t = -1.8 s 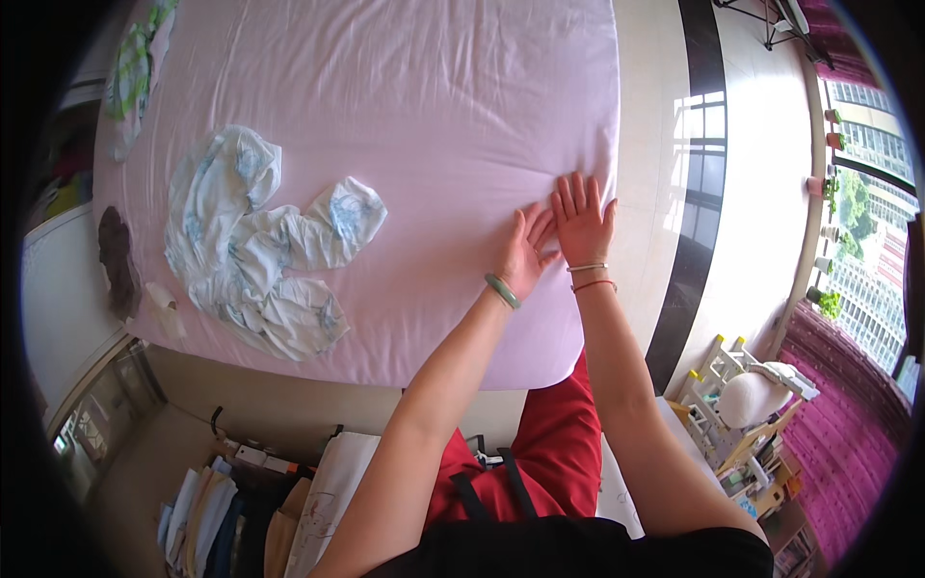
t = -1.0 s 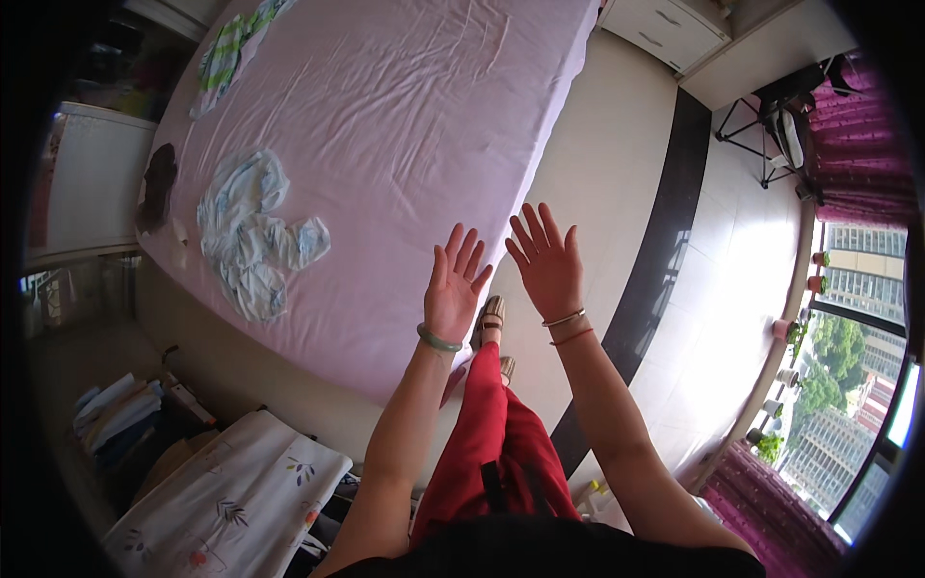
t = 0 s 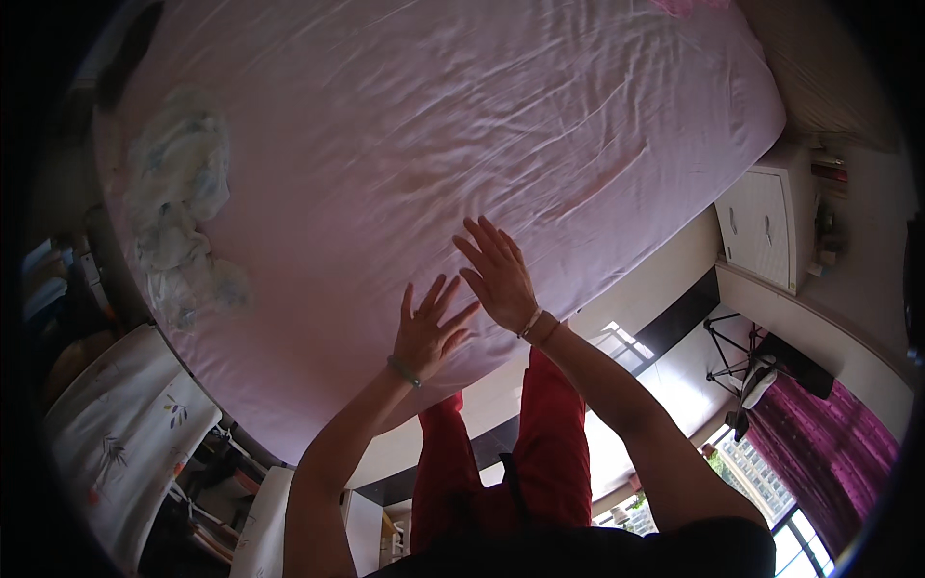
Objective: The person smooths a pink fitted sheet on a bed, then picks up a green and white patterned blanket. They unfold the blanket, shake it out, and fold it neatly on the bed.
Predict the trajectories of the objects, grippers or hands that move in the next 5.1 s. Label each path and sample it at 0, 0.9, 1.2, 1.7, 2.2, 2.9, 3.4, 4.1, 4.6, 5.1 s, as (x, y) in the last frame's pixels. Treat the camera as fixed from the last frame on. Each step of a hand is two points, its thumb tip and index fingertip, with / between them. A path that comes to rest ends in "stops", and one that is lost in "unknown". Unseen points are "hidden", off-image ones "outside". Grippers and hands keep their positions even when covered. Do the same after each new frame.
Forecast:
pink fitted sheet: (412, 173) (412, 173) (412, 173) (412, 173) (412, 173) (412, 173) (711, 69) (715, 78) (725, 73) (722, 92)
left hand: (463, 331)/(475, 306) (576, 122)/(569, 94) (665, 287)/(673, 259) (532, 40)/(521, 24) (645, 183)/(650, 159) (765, 196)/(769, 188) (723, 16)/(717, 12) (740, 22)/(741, 18) (738, 26)/(738, 22) (762, 72)/(762, 67)
right hand: (463, 275)/(457, 243) (547, 86)/(543, 53) (695, 138)/(709, 121) (543, 23)/outside (665, 151)/(650, 118) (766, 97)/(767, 91) (755, 66)/(751, 64) (766, 89)/(765, 85) (780, 108)/(781, 104) (780, 142)/(773, 142)

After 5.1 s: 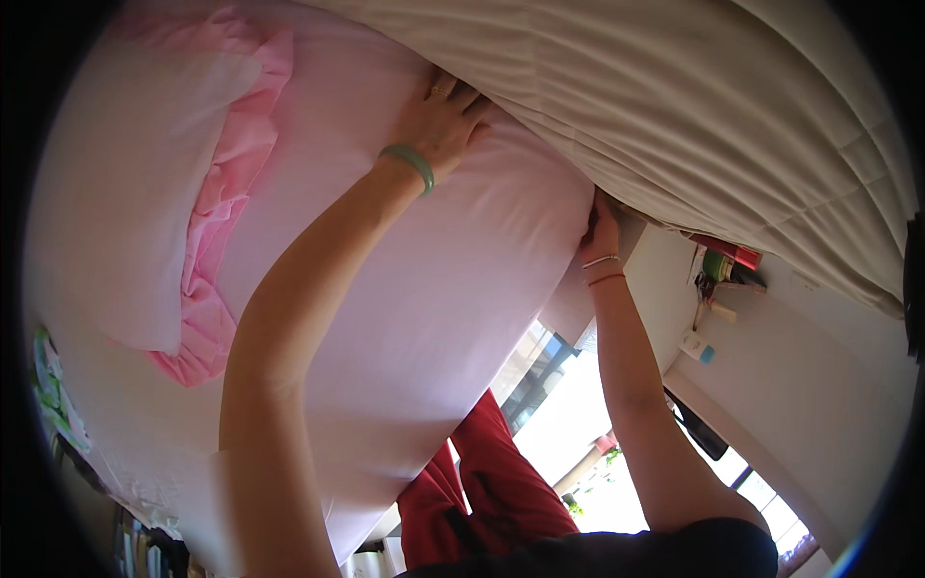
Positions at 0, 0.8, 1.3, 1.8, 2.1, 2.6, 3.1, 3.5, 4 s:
pink fitted sheet: (383, 311) (295, 291) (165, 462) stops
left hand: (485, 123)/(490, 94) (511, 132)/(501, 90) (302, 189)/(286, 144) (516, 374)/(527, 341) (404, 383)/(382, 358) (136, 297)/(156, 287) (254, 364)/(267, 379) (305, 389)/(307, 397) (250, 408)/(224, 388)
right hand: (594, 191)/(584, 186) (580, 169)/(565, 165) (323, 152)/(324, 100) (501, 160)/(523, 122) (361, 200)/(368, 158) (163, 75)/(190, 40) (295, 248)/(310, 250) (381, 257)/(389, 267) (181, 396)/(152, 389)

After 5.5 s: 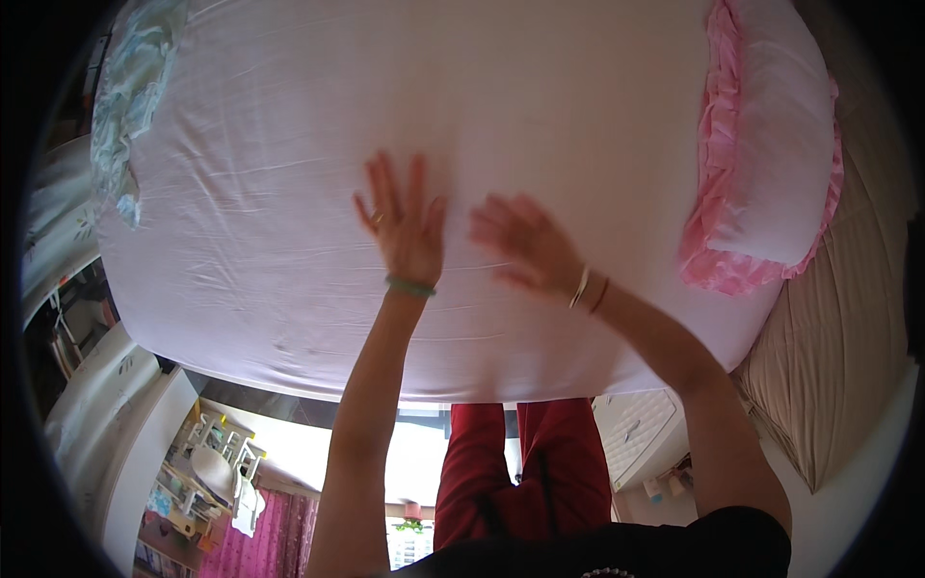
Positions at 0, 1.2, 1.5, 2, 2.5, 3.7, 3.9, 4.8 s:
left hand: (438, 196)/(417, 156) (660, 382)/(681, 363) (636, 417)/(649, 406) (637, 238)/(650, 206) (332, 280)/(316, 249) (234, 236)/(220, 208) (200, 250)/(186, 226) (138, 315)/(129, 307)
right hand: (495, 273)/(474, 234) (735, 324)/(751, 317) (733, 348)/(744, 348) (658, 257)/(681, 226) (344, 306)/(335, 266) (261, 231)/(252, 195) (222, 267)/(210, 236) (153, 344)/(143, 323)

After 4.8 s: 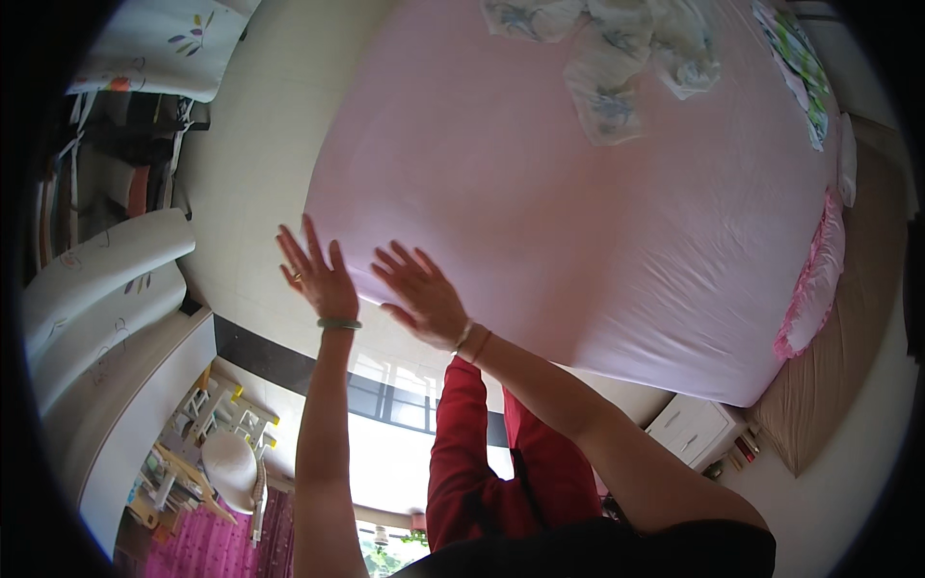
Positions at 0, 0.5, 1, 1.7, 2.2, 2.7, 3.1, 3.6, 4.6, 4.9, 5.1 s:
left hand: (341, 237)/(314, 213) (618, 191)/(632, 161) (473, 119)/(485, 86) (335, 149)/(344, 109) (390, 173)/(420, 140) (442, 46)/(485, 28) (431, 23)/(464, 21) outside outside outside outside
right hand: (388, 303)/(383, 260) (673, 194)/(695, 183) (483, 117)/(508, 89) (309, 158)/(331, 121) (400, 172)/(431, 145) (453, 57)/(497, 51) (434, 41)/(474, 37) outside outside outside outside

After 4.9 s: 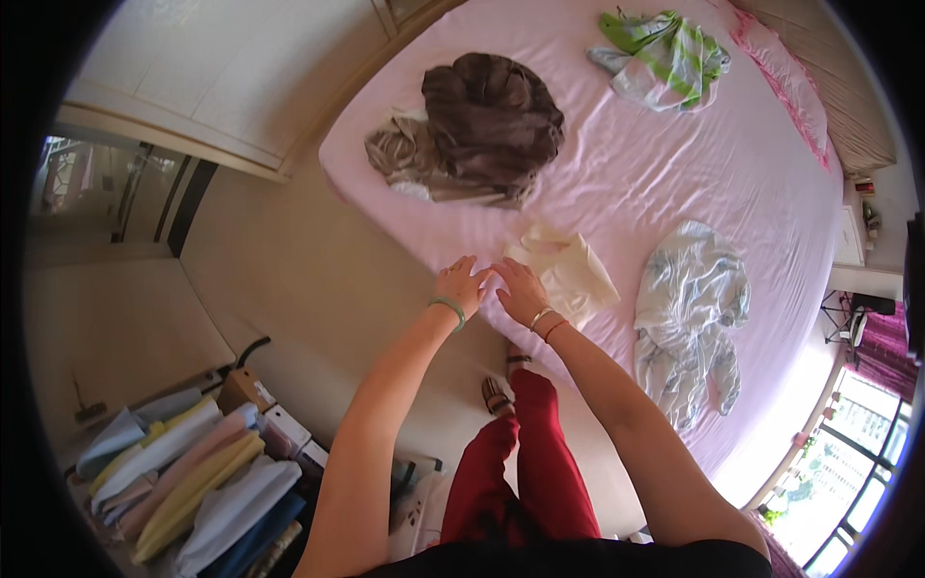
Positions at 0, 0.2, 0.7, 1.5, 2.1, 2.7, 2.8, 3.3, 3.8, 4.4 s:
pink fitted sheet: (643, 173) (643, 173) (643, 173) (620, 135) (616, 55) stops
left hand: (479, 289)/(485, 272) (467, 211)/(470, 203) (398, 131)/(393, 109) (372, 136)/(371, 126) (372, 108)/(377, 98) (543, 50)/(561, 42) (520, 43)/(539, 33) (459, 31)/(475, 18) (589, 31)/(606, 19) outside
right hand: (500, 290)/(494, 268) (485, 224)/(482, 207) (403, 118)/(407, 99) (368, 151)/(373, 148) (429, 75)/(448, 65) (520, 56)/(547, 58) (489, 46)/(517, 45) (416, 42)/(431, 36) (568, 58)/(592, 67) outside

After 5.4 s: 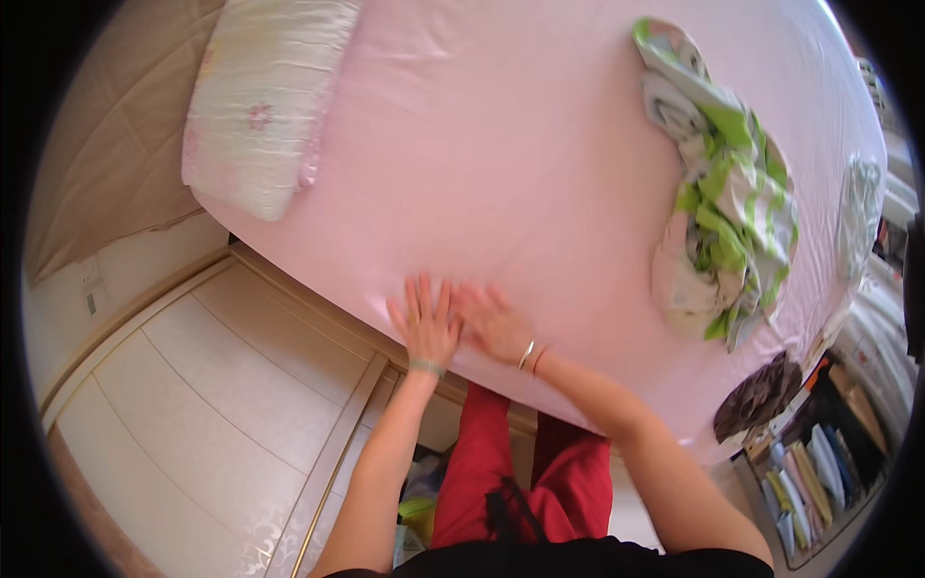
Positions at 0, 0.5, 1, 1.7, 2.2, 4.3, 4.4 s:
green and white patterned blanket: (723, 195) (723, 195) (723, 195) (723, 195) (723, 195) (669, 206) (671, 209)
left hand: (461, 315)/(448, 280) (430, 92)/(420, 63) (288, 193)/(268, 184) (526, 211)/(534, 168) (587, 319)/(617, 299) (734, 242)/(737, 190) (728, 240)/(730, 190)
right hand: (470, 332)/(459, 296) (491, 45)/(497, 8) (327, 265)/(314, 231) (535, 194)/(541, 145) (616, 333)/(622, 316) (674, 353)/(683, 339) (679, 355)/(689, 341)

